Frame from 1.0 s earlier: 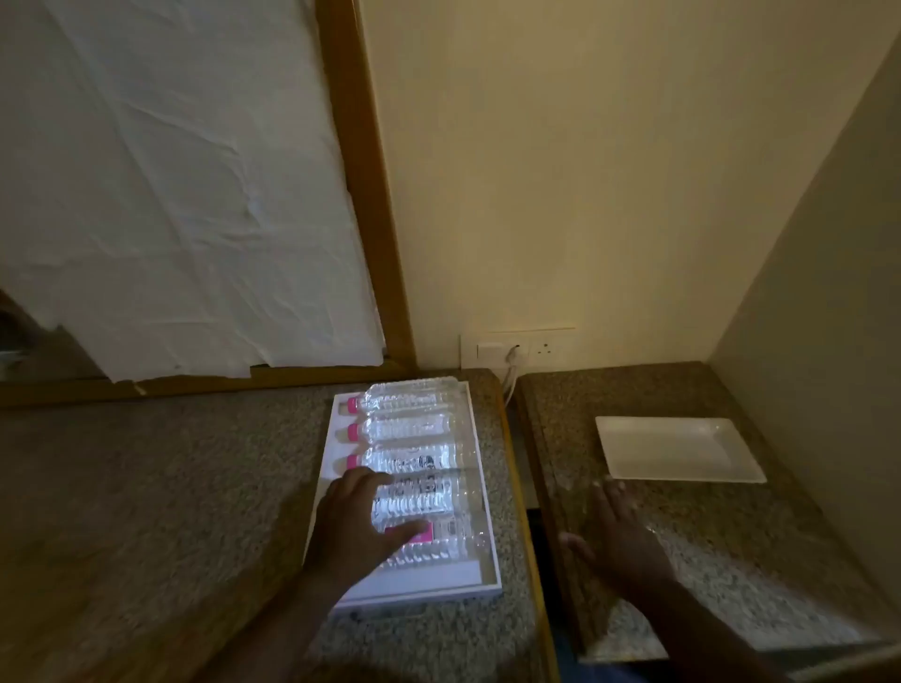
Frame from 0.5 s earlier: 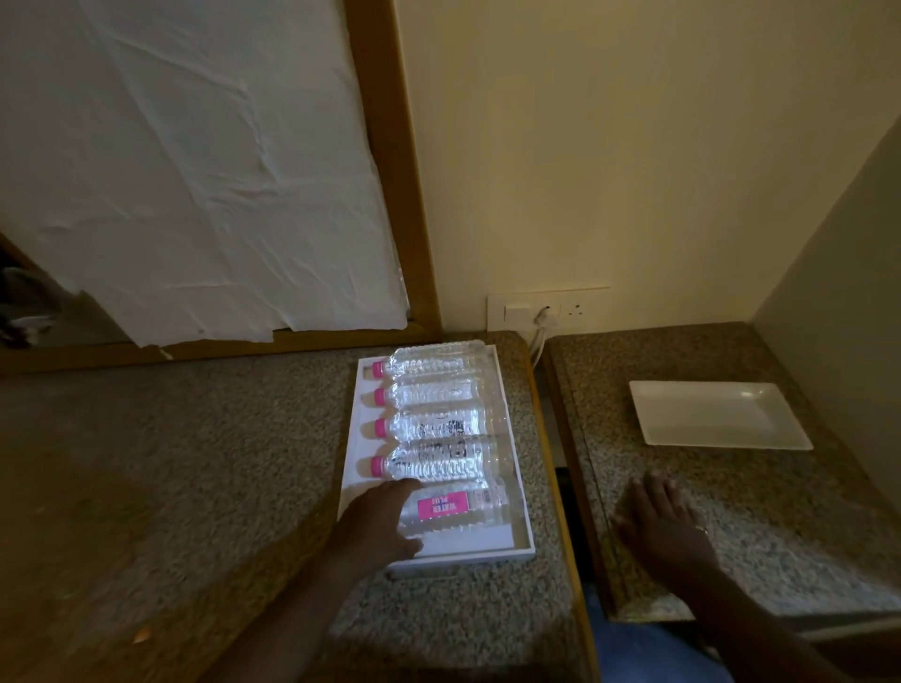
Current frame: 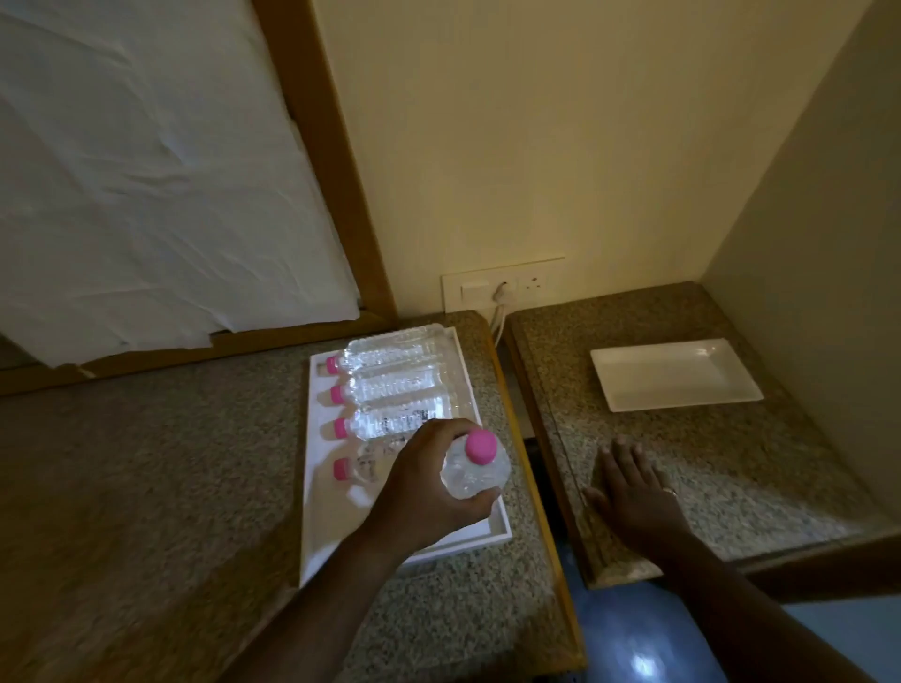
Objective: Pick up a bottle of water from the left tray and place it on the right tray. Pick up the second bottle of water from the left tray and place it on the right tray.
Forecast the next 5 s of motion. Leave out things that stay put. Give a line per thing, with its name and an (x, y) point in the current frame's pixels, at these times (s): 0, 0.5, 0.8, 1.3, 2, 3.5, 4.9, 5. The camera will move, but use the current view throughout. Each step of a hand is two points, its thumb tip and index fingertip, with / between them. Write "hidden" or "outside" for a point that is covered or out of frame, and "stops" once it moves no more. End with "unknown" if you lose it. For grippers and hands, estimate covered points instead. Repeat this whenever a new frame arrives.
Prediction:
clear water bottle with pink cap: (474, 469) (484, 462) (607, 376) (746, 336) (748, 345) stops
clear water bottle with pink cap: (387, 459) (387, 459) (387, 459) (387, 459) (387, 459) (416, 470) (691, 337) (698, 339)
left hand: (501, 491)/(484, 434) (520, 492)/(488, 431) (632, 407)/(624, 348) (776, 357)/(740, 312) (695, 390)/(655, 347) (412, 504)/(390, 430) (726, 353)/(688, 305) (731, 358)/(696, 312)
right hand: (589, 482)/(608, 444) (596, 491)/(610, 453) (688, 471)/(697, 448) (715, 455)/(725, 426) (709, 459)/(721, 435) (600, 494)/(605, 463) (690, 470)/(698, 442) (693, 468)/(700, 441)

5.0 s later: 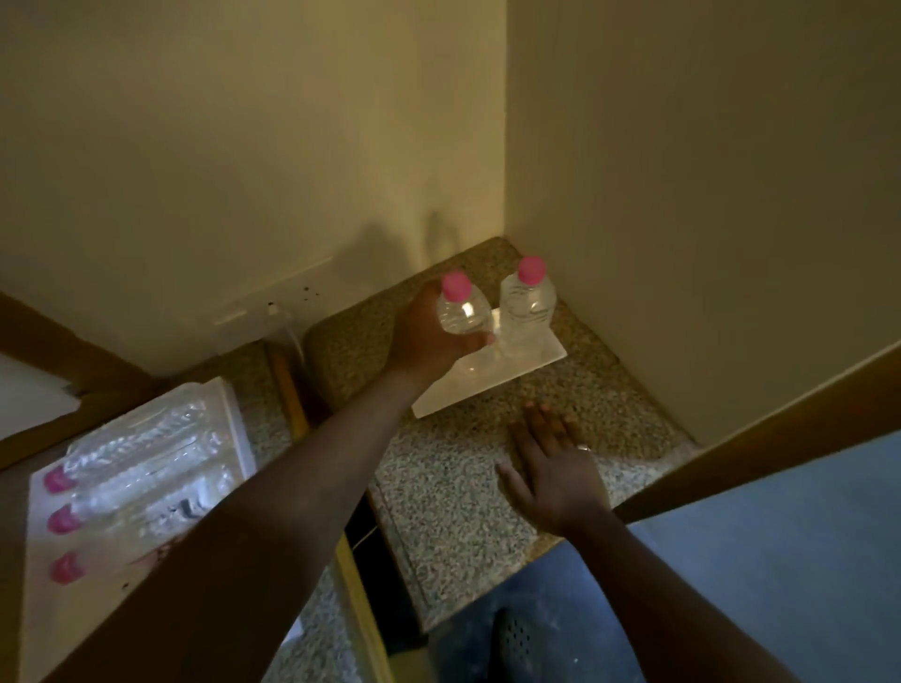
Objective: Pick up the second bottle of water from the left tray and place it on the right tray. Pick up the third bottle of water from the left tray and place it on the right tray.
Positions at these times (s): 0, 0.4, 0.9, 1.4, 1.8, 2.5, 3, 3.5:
clear water bottle with pink cap: (145, 530) (145, 530) (145, 530) (145, 530) (156, 534) (91, 589) (155, 546) (299, 387)
left hand: (497, 338)/(459, 292) (506, 337)/(470, 291) (417, 405)/(372, 355) (179, 566)/(132, 517) (155, 584)/(118, 535) (87, 620)/(68, 523) (205, 559)/(151, 490) (331, 399)/(290, 339)
right hand: (502, 461)/(515, 421) (504, 459)/(516, 419) (491, 468)/(504, 430) (391, 529)/(412, 493) (378, 534)/(395, 493) (369, 539)/(392, 493) (379, 534)/(395, 499) (439, 499)/(457, 461)

